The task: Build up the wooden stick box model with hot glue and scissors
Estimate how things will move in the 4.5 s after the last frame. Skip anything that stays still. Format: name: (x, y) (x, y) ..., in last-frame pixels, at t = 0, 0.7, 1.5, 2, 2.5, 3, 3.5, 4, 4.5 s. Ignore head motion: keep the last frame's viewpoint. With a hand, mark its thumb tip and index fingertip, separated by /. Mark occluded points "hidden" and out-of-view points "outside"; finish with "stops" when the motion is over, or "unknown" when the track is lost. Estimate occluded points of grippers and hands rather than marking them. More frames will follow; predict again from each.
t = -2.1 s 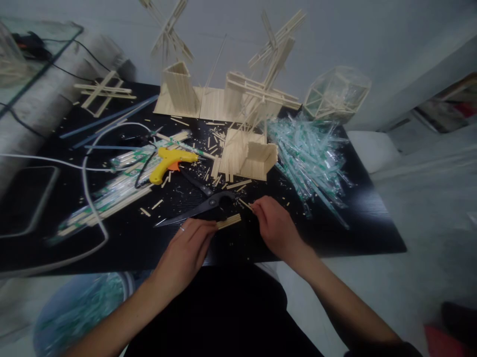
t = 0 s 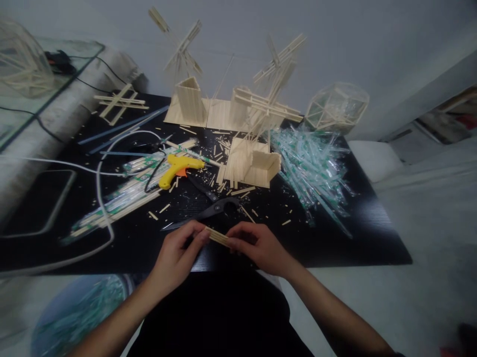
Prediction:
small flat strip of wooden sticks: (218, 237) (228, 231) (229, 231) (229, 239) (228, 237) (229, 236) (232, 236) (237, 235) hidden
yellow hot glue gun: (180, 168) (180, 168) (168, 155) (173, 231) (181, 237) (182, 236) (197, 235) (213, 234) (216, 232)
left hand: (207, 232)/(209, 239) (175, 187)/(175, 184) (177, 170)/(168, 164) (176, 242)/(171, 241) (185, 246)/(178, 246) (185, 246)/(179, 249) (200, 244)/(189, 248) (217, 242)/(207, 246) (221, 241)/(206, 246)
right hand: (226, 241)/(224, 241) (233, 232)/(230, 228) (233, 236)/(232, 226) (234, 245)/(232, 237) (241, 241)/(237, 237) (243, 240)/(237, 235) (242, 241)/(238, 231) (242, 239)/(239, 221) (242, 239)/(240, 220)

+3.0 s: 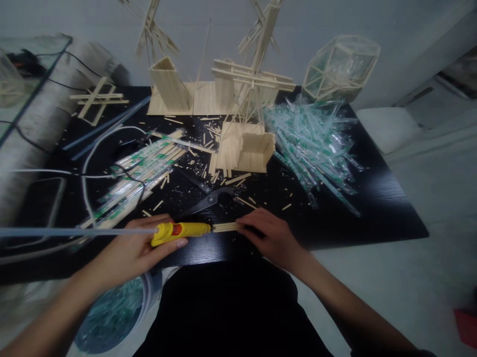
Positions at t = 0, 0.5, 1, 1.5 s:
yellow hot glue gun: (178, 231) (193, 229) (209, 227) (212, 224)
left hand: (182, 241)/(177, 244) (196, 237)/(187, 242) (214, 234)/(205, 239) (217, 232)/(204, 239)
right hand: (241, 230)/(234, 225) (241, 230)/(236, 220) (241, 228)/(236, 211) (241, 228)/(236, 210)

